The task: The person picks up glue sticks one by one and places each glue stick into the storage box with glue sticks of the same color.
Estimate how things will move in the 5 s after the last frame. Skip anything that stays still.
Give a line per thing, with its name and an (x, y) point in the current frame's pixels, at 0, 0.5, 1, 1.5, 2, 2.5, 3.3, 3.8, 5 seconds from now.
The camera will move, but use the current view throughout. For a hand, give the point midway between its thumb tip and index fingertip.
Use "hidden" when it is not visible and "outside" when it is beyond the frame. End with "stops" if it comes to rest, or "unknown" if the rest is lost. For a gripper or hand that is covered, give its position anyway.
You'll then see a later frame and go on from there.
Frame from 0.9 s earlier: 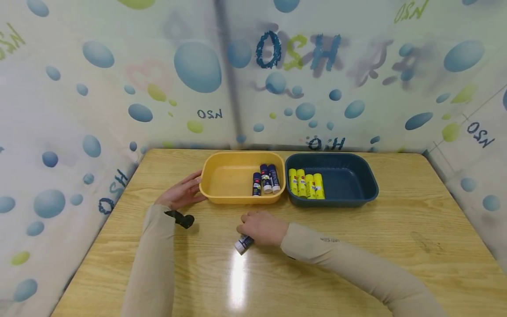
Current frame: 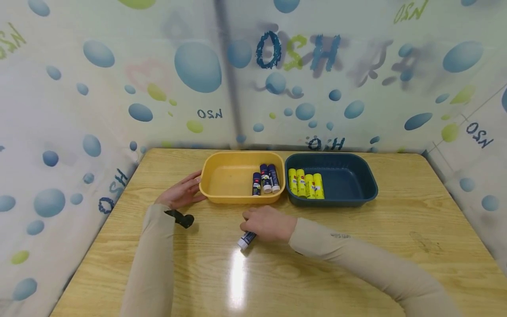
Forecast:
dark blue glue stick: (248, 237) (249, 230) (249, 220) (249, 207) (249, 199) (252, 190) (253, 182) (251, 187) (248, 188)
right hand: (246, 234) (247, 226) (247, 215) (245, 202) (246, 197) (249, 189) (250, 179) (247, 184) (240, 186)

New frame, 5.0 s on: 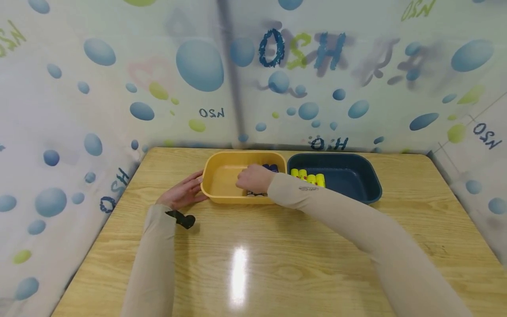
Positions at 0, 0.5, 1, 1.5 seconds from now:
right hand: (242, 186) (247, 187) (282, 185) (311, 186)

